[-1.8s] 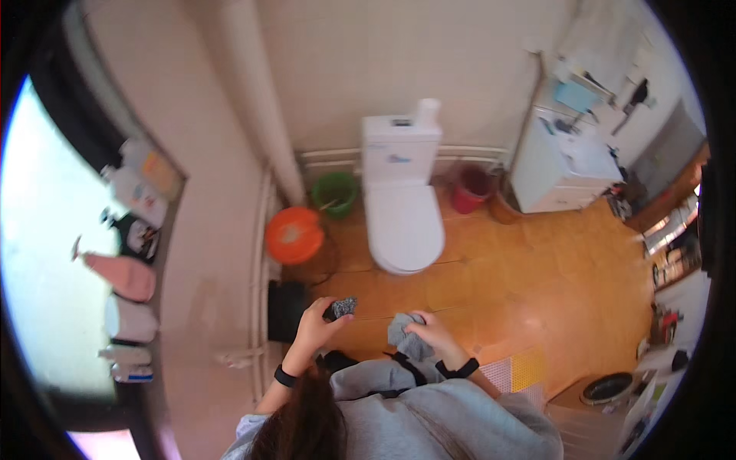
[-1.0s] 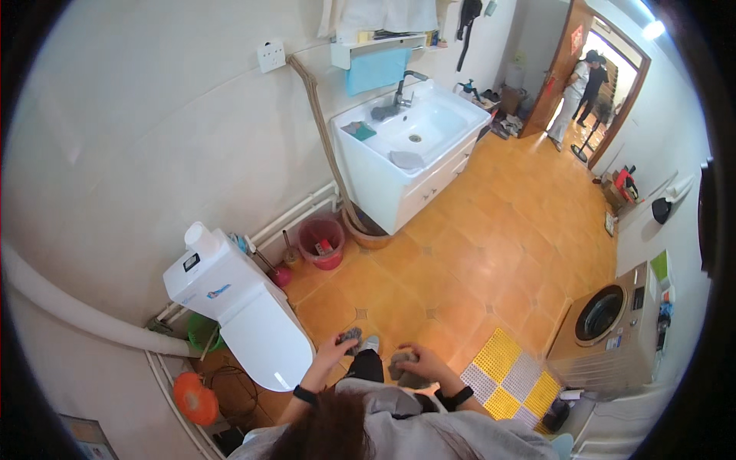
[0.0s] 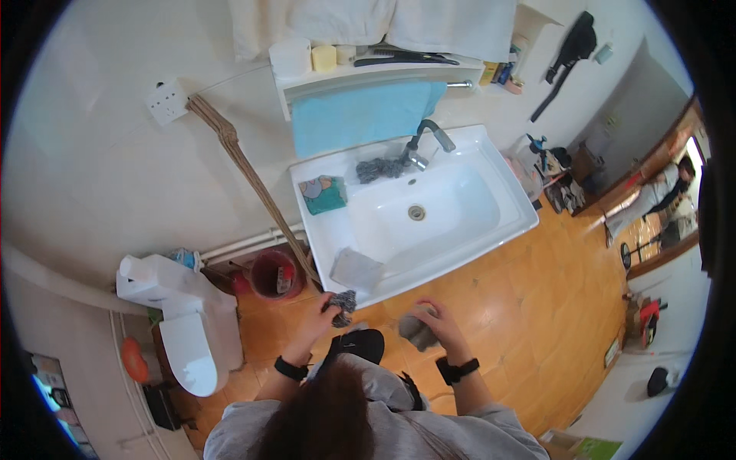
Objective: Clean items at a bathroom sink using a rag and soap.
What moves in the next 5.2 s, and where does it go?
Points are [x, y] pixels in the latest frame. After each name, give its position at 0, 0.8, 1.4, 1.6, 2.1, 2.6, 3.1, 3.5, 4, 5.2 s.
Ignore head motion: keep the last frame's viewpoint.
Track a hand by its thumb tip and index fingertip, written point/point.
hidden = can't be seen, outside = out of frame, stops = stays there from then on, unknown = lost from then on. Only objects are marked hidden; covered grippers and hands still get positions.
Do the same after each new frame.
steel wool scrubber: [342, 307] [339, 183] [342, 185] [348, 183] stops
dark gray rag: [417, 328] [487, 257] [490, 250] [483, 231] [445, 237] [449, 259] [441, 244] [429, 248] [426, 241] [411, 224]
light gray square cloth: [357, 270] [357, 270] [357, 270] [357, 270] [372, 272] [323, 195] stops
left hand: [338, 306]/[340, 298] [343, 197]/[328, 191] [342, 203]/[326, 200] [351, 254]/[330, 242] [356, 283]/[349, 278] [306, 199]/[293, 196] [359, 213]/[342, 204] [427, 245]/[414, 235] [423, 224]/[414, 223] [404, 241]/[398, 232]
right hand: [417, 313]/[416, 308] [477, 240]/[476, 247] [479, 238]/[478, 243] [478, 227]/[476, 224] [446, 232]/[435, 229] [451, 254]/[439, 250] [449, 245]/[436, 234] [440, 241]/[418, 236] [442, 245]/[426, 235] [429, 230]/[424, 227]

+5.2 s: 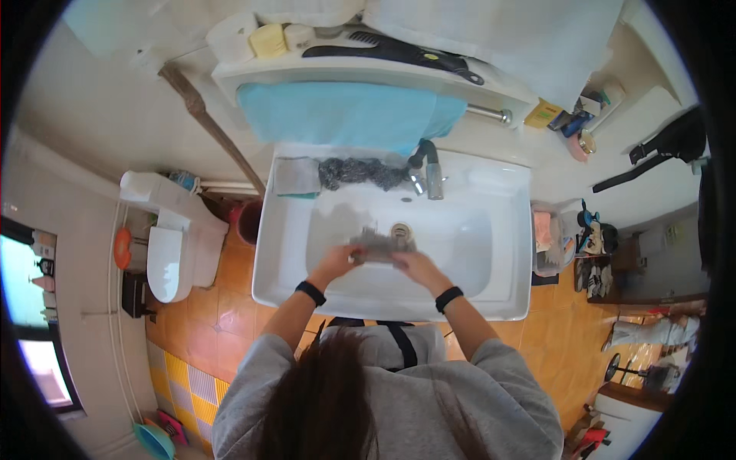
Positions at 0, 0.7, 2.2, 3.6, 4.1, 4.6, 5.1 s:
dark gray rag: [379, 246] [375, 283] [398, 285] [357, 261] [365, 259] [359, 260] [280, 256]
white jar: [232, 39] [232, 39] [192, 76] [341, 274] [345, 275] [343, 276] [275, 287]
left hand: [362, 260]/[362, 248] [370, 294]/[367, 285] [193, 88]/[193, 78] [334, 269]/[330, 259] [335, 276]/[334, 254] [337, 270]/[336, 256] [290, 287]/[263, 282]
right hand: [394, 263]/[394, 255] [378, 292]/[384, 285] [397, 280]/[403, 273] [375, 278]/[372, 250] [378, 262]/[374, 245] [373, 272]/[371, 248] [303, 271]/[290, 261]

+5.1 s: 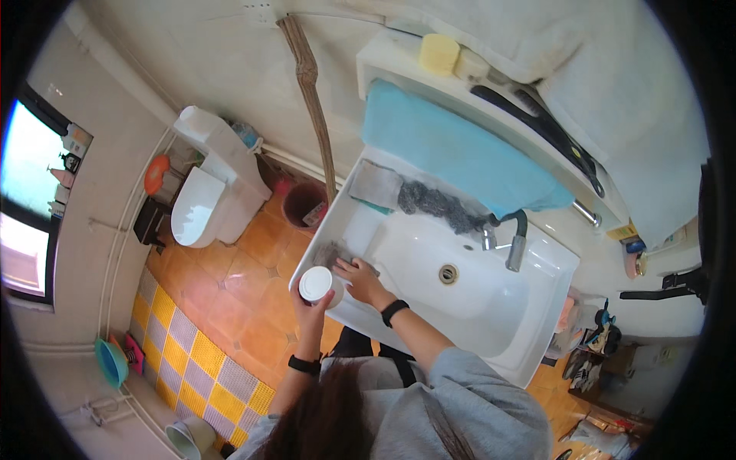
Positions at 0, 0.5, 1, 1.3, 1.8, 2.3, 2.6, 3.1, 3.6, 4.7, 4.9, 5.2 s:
dark gray rag: [333, 258] [348, 267] stops
light gray square cloth: [376, 184] [376, 184] [374, 180] [376, 174] [344, 236] stops
green patterned cloth: [374, 206] [374, 206] [374, 206] [374, 206] [374, 206] [377, 179] [372, 222] [435, 303] [452, 311] [444, 311] [448, 312] [462, 332]
white jar: [320, 287] [307, 299] [300, 304] [312, 304] [323, 305] [317, 304] [309, 288] [404, 291] [430, 313] [414, 306] [427, 319] [422, 303]
left hand: [334, 293]/[305, 276] [316, 305]/[292, 290] [308, 310]/[286, 295] [319, 310]/[298, 293] [329, 308]/[311, 293] [318, 307]/[303, 293] [294, 284]/[302, 272] [411, 301]/[391, 270] [421, 305]/[412, 280] [429, 333]/[425, 286] [437, 341]/[434, 289] [435, 320]/[416, 279]
right hand: [346, 277]/[338, 263] [375, 205]/[377, 195] [374, 200]/[377, 195] [383, 179]/[386, 177] [345, 247]/[343, 236] [375, 195]/[378, 184] [404, 201]/[392, 201] [421, 325]/[449, 295] [463, 303]/[452, 286] [425, 348]/[420, 314] [443, 338]/[436, 307] [481, 345]/[457, 319]

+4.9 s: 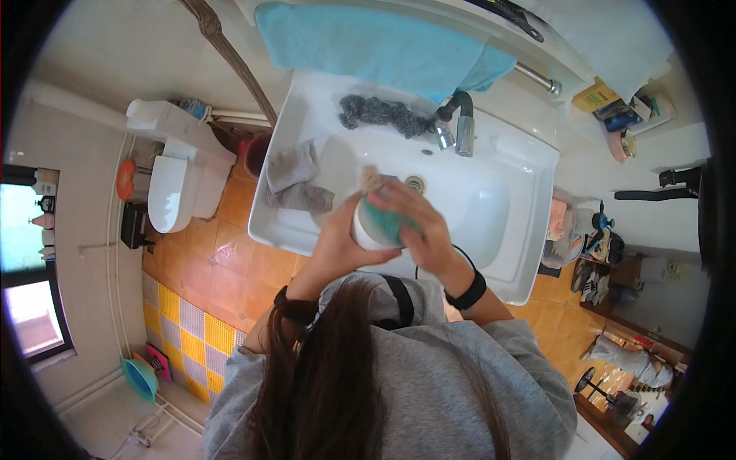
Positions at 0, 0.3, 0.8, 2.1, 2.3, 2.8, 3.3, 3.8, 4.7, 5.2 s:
green patterned cloth: [388, 212] [410, 232] [402, 198] [410, 192] [392, 228] [418, 236] [418, 231] [423, 240] [409, 223] [421, 209]
white jar: [371, 227] [360, 209] [377, 220] [383, 214] [365, 198] [306, 126] stops
small yellow jar: outside outside outside outside outside outside outside [302, 44] [375, 195] [383, 204]
left hand: [391, 251]/[374, 192] [381, 226]/[353, 186] [397, 239]/[352, 192] [398, 230]/[369, 189] [382, 213]/[346, 179] [324, 135]/[290, 120] outside [281, 46]/[289, 29] [375, 202]/[388, 190] [377, 209]/[392, 196]
right hand: [391, 245]/[370, 208] [435, 246]/[398, 217] [407, 191]/[383, 187] [408, 195]/[394, 184] [396, 207]/[388, 209] [430, 224]/[423, 225] [430, 217]/[422, 218] [434, 223]/[425, 223] [415, 235]/[403, 212] [416, 238]/[411, 205]

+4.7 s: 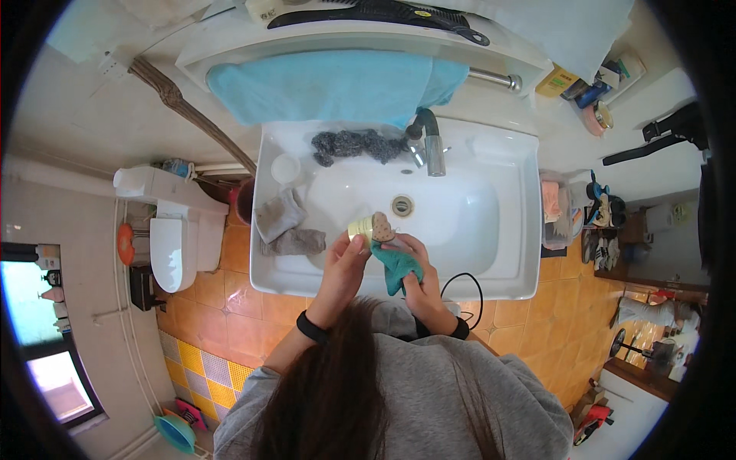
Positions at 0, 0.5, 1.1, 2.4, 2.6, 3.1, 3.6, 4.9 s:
green patterned cloth: [394, 258] [403, 242] [405, 250] [409, 253] [410, 259] [406, 269] [394, 273] [458, 261]
small yellow jar: [361, 231] [369, 239] [375, 245] [390, 267] [391, 257] [389, 265] [298, 266] hidden
left hand: [361, 239]/[372, 224] [363, 247]/[377, 229] [378, 267]/[369, 227] [393, 280]/[391, 244] [391, 276]/[383, 240] [391, 281]/[388, 249] [309, 275]/[292, 256] [553, 181]/[565, 139]
right hand: [406, 262]/[391, 243] [408, 265]/[396, 235] [413, 277]/[400, 241] [407, 258]/[407, 226] [412, 252]/[410, 229] [410, 251]/[404, 239] [401, 248]/[393, 251] [482, 240]/[473, 238]

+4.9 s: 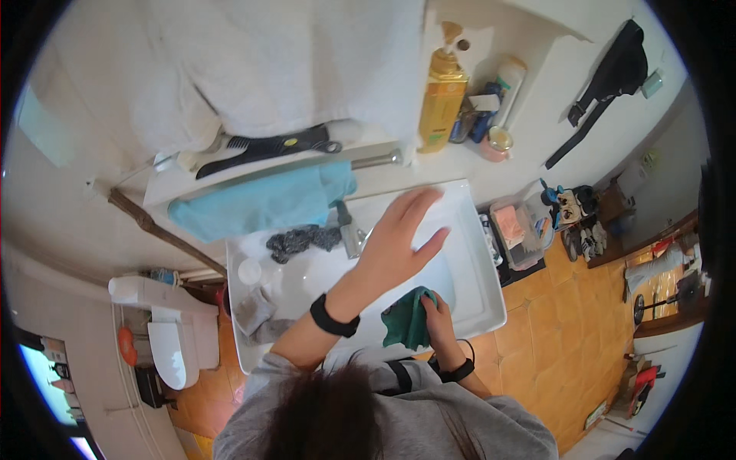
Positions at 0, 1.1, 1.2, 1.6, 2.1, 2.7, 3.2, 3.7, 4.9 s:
green patterned cloth: [407, 319] [448, 329] [448, 329] [422, 328] [337, 360] [356, 352] [346, 350] [352, 322] [349, 345]
gold pump bottle: [442, 101] [470, 127] [474, 137] [373, 314] [321, 345] [361, 369] [364, 366] [350, 352] [319, 315]
left hand: [443, 233]/[439, 193] [499, 153]/[484, 137] [500, 171]/[486, 154] [349, 314]/[329, 278] [302, 349]/[287, 315] [319, 328]/[337, 325] [309, 323]/[334, 322] [292, 323]/[319, 314] [281, 300]/[291, 294]
right hand: [423, 295]/[416, 296] [465, 310]/[457, 310] [465, 311]/[457, 311] [418, 354]/[416, 321] [343, 378]/[332, 346] [371, 369]/[340, 353] [366, 373]/[342, 365] [355, 341]/[340, 311] [356, 359]/[329, 346]

